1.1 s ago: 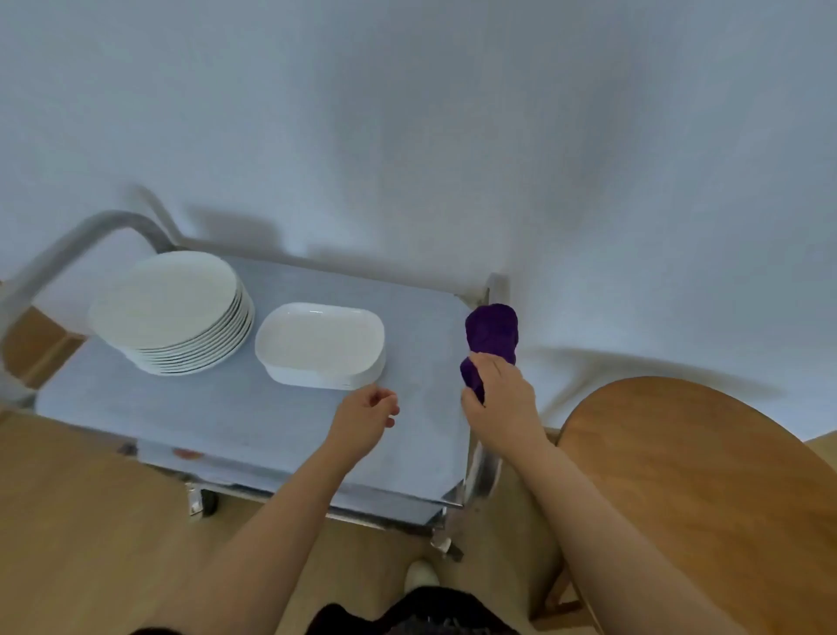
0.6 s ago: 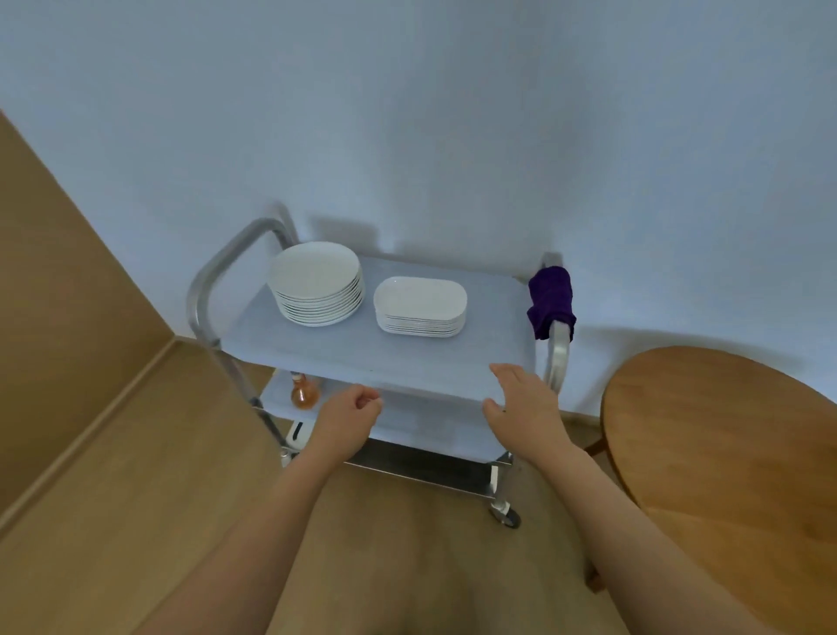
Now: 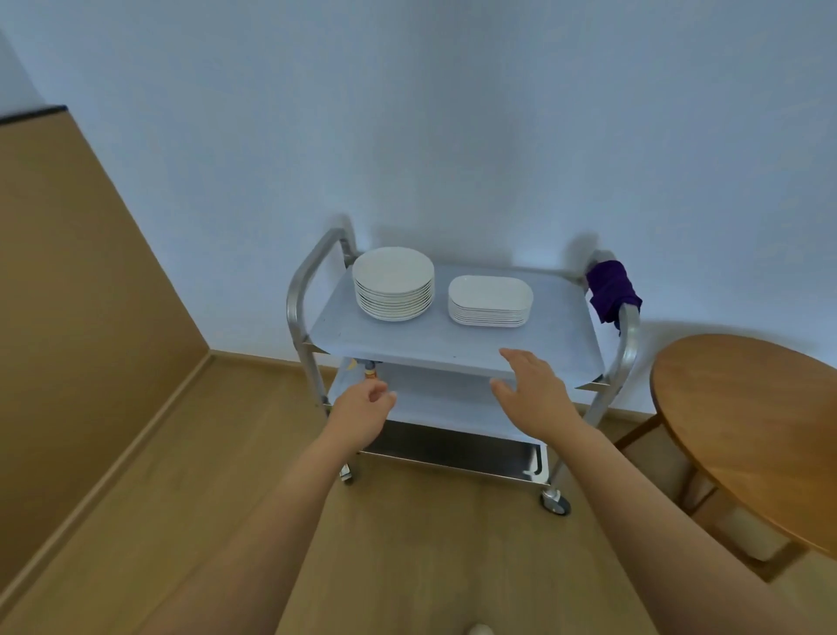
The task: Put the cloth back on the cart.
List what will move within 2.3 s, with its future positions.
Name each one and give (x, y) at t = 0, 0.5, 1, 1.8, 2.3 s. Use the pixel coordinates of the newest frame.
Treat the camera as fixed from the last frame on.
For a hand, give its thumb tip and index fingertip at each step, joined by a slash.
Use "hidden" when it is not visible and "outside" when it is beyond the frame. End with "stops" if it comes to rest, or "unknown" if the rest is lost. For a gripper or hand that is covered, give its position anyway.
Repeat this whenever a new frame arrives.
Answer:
left hand: (393, 388)/(386, 379) (371, 295)/(351, 300) (364, 266)/(344, 287) (366, 272)/(363, 286) (362, 260)/(365, 273)
right hand: (491, 376)/(500, 344) (443, 293)/(453, 289) (425, 262)/(438, 264) (423, 274)/(421, 279) (424, 260)/(420, 274)

